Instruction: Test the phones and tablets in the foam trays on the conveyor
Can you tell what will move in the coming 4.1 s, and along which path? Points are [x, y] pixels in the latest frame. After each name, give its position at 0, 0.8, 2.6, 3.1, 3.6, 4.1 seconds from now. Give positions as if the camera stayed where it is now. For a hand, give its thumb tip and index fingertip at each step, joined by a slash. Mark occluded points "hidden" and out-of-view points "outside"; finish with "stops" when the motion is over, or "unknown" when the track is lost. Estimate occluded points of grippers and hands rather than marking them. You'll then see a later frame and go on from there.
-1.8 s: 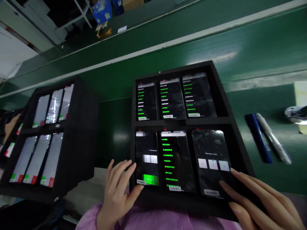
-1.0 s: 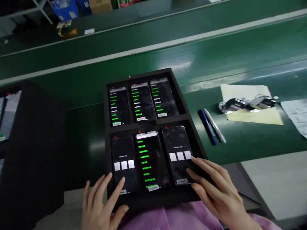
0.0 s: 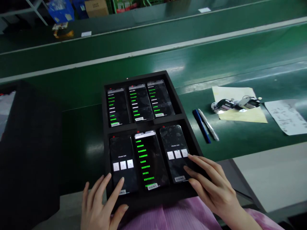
left hand: [120, 197]/[122, 180] [128, 196]/[124, 176] [98, 158]/[100, 146] [101, 155]/[102, 145] [98, 155]/[101, 148] [95, 149]/[95, 140]
right hand: [192, 176]/[186, 169] [187, 175]/[179, 165] unknown

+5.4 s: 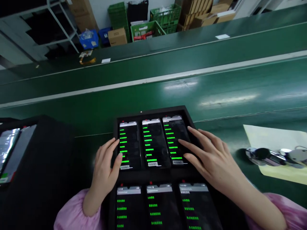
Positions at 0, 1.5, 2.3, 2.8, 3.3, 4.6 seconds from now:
left hand: [118, 155]/[118, 142] [120, 169]/[126, 154] [120, 167]/[127, 154] [120, 167]/[127, 154] [116, 161]/[110, 143] [116, 163]/[113, 145]
right hand: [187, 155]/[182, 142] [187, 159]/[182, 150] [165, 151]/[163, 142] [160, 155]/[158, 146] [160, 158]/[157, 150] [160, 157]/[158, 150]

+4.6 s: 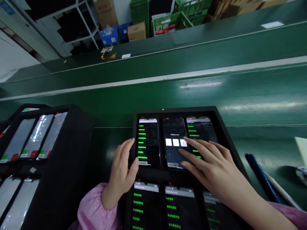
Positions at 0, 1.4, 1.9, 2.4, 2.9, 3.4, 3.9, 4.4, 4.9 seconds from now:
left hand: [134, 157]/[133, 140] [133, 164]/[140, 154] [133, 163]/[140, 154] [134, 164]/[136, 150] outside outside outside outside outside
right hand: [184, 159]/[180, 151] [193, 170]/[184, 158] [237, 207]/[215, 195] unknown

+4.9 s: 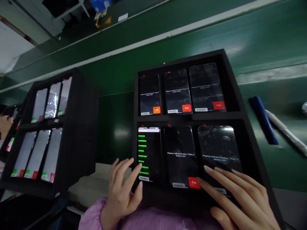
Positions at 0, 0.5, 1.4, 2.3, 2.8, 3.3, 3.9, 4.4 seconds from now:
left hand: [136, 179]/[141, 165] [125, 154]/[121, 139] [146, 100]/[148, 89] [138, 114]/[140, 104] [137, 117]/[141, 110] [134, 121]/[135, 107] [139, 173]/[148, 162] [129, 182]/[138, 175]
right hand: [209, 202]/[196, 181] [274, 170]/[257, 150] [224, 92]/[207, 94] [189, 107]/[179, 105] [252, 147]/[224, 139] [250, 178]/[225, 165] [242, 207]/[220, 193] outside/[177, 188]

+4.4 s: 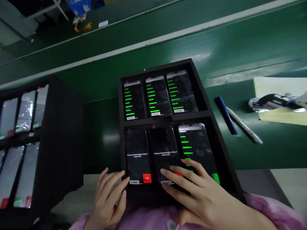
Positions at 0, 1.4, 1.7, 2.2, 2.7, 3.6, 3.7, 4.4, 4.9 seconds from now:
left hand: [119, 188]/[128, 180] [121, 195]/[131, 181] [128, 149]/[129, 134] [124, 159]/[133, 150] [124, 154]/[129, 143] [123, 153]/[128, 142] [111, 146]/[114, 135] [125, 89]/[130, 85] [150, 88]/[154, 94]
right hand: [173, 224]/[164, 185] [195, 136]/[189, 132] [201, 135]/[197, 124] [171, 156]/[170, 147] [187, 146]/[183, 138] [157, 146]/[154, 140] [157, 145]/[154, 140] [164, 75]/[164, 76] [178, 68]/[174, 77]

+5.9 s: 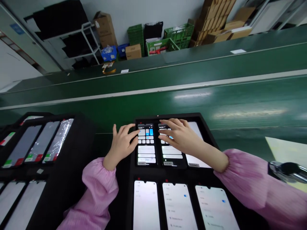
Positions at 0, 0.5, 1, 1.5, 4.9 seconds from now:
black foam tray of six white-screen phones: [25, 172] [25, 172] [25, 172] [25, 172] [158, 164]
left hand: [135, 135]/[140, 131] [128, 170]/[136, 162] [128, 207]/[137, 192] [123, 209]/[133, 192] [131, 142]/[129, 133]
right hand: [158, 135]/[158, 132] [161, 133]/[160, 133] [161, 133]/[160, 133] [162, 131]/[161, 132] [225, 140]/[218, 137]

